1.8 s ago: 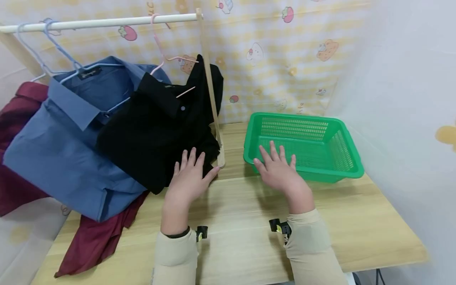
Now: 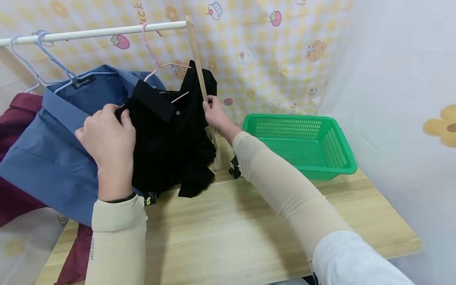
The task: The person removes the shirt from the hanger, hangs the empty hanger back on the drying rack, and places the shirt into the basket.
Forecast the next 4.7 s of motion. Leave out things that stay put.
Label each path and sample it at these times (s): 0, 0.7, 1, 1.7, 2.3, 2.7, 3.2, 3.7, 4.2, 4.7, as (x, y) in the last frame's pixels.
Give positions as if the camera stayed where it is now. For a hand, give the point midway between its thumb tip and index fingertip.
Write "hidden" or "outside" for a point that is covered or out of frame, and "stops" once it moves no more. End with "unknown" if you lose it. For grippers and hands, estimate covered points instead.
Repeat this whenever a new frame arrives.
black shirt: (167, 133) (161, 131) (156, 132) (149, 142) (102, 163) (122, 169) (170, 178) (194, 186) (197, 185) (206, 194)
pink hanger: (164, 82) (154, 77) (146, 80) (143, 91) (81, 115) (104, 124) (166, 138) (198, 148) (210, 151) (230, 158)
left hand: (114, 105) (97, 99) (86, 103) (67, 112) outside (14, 150) (86, 150) (124, 156) (126, 155) (138, 157)
right hand: (201, 97) (201, 98) (202, 99) (202, 99) (196, 89) (215, 105) (258, 132) (290, 149) (283, 152) (253, 137)

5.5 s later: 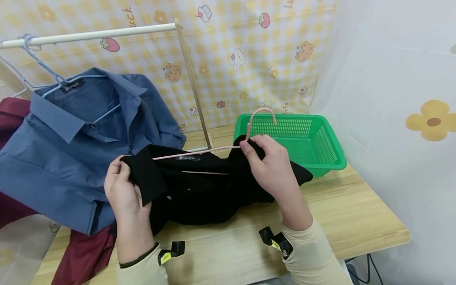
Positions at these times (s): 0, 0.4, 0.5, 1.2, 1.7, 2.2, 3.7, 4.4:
black shirt: (203, 188) (206, 187) (205, 187) (205, 191) (207, 198) stops
pink hanger: (235, 157) (241, 154) (242, 153) (243, 154) (234, 160) (232, 162) (221, 158) (184, 150)
left hand: (122, 157) (122, 160) (124, 161) (144, 166) (157, 160) (167, 168) (149, 166) (104, 163)
right hand: (239, 146) (248, 141) (249, 141) (247, 140) (236, 149) (233, 152) (241, 146) (254, 146)

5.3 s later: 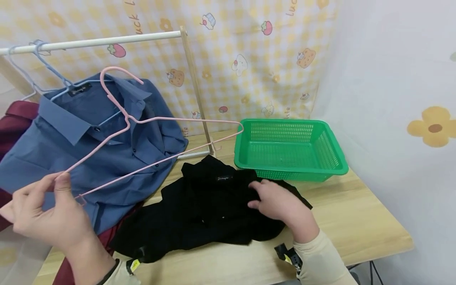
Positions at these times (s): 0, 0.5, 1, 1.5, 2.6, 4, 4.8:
black shirt: (210, 209) (212, 208) (212, 208) (212, 208) (212, 208) (212, 208) (222, 207)
pink hanger: (139, 142) (141, 143) (113, 143) (122, 127) (145, 80) (153, 92) (153, 92)
left hand: (53, 170) (58, 170) (4, 176) (4, 138) (59, 82) (146, 142) (198, 209)
right hand: (248, 195) (247, 206) (249, 176) (205, 108) (195, 96) (232, 153) (253, 198)

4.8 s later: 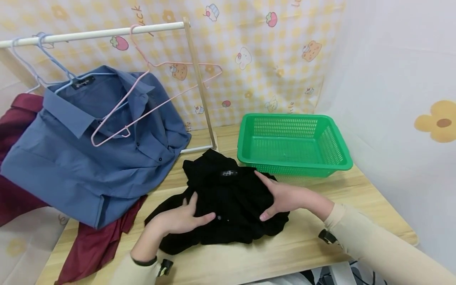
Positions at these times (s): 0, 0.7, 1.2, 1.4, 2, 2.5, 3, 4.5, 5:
black shirt: (224, 202) (228, 196) (225, 196) (230, 196) (231, 204) (230, 204) (229, 204) (237, 203) (264, 113)
left hand: (201, 204) (239, 196) unknown
right hand: (255, 193) (226, 207) (234, 195) (231, 199) (228, 211) (232, 207) (233, 210) (245, 198) (276, 113)

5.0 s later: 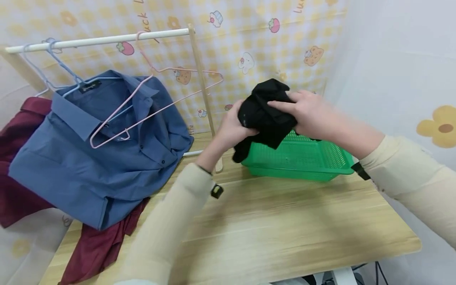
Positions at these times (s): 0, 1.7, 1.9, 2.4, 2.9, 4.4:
black shirt: (266, 117) (282, 155) (293, 151) stops
blue shirt: (102, 147) (102, 147) (102, 147) (102, 147) (102, 147) (111, 148)
left hand: (254, 119) (269, 143) (248, 127) (118, 93) (30, 111) (28, 124)
right hand: (279, 117) (274, 155) (250, 137) (208, 98) (199, 85) (198, 88)

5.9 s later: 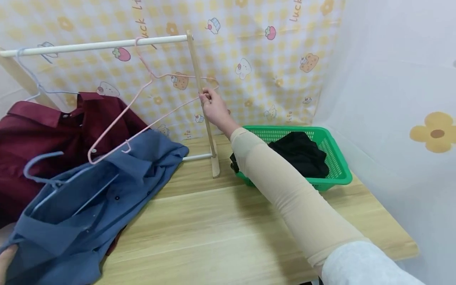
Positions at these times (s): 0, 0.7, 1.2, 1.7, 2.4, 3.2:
blue shirt: hidden hidden (130, 202) (178, 193) (208, 196) (216, 194)
blue hanger: hidden hidden (140, 182) (193, 166) (220, 172) (240, 173)
right hand: (197, 91) (195, 122) (217, 169) (268, 167) (287, 176) (261, 168)

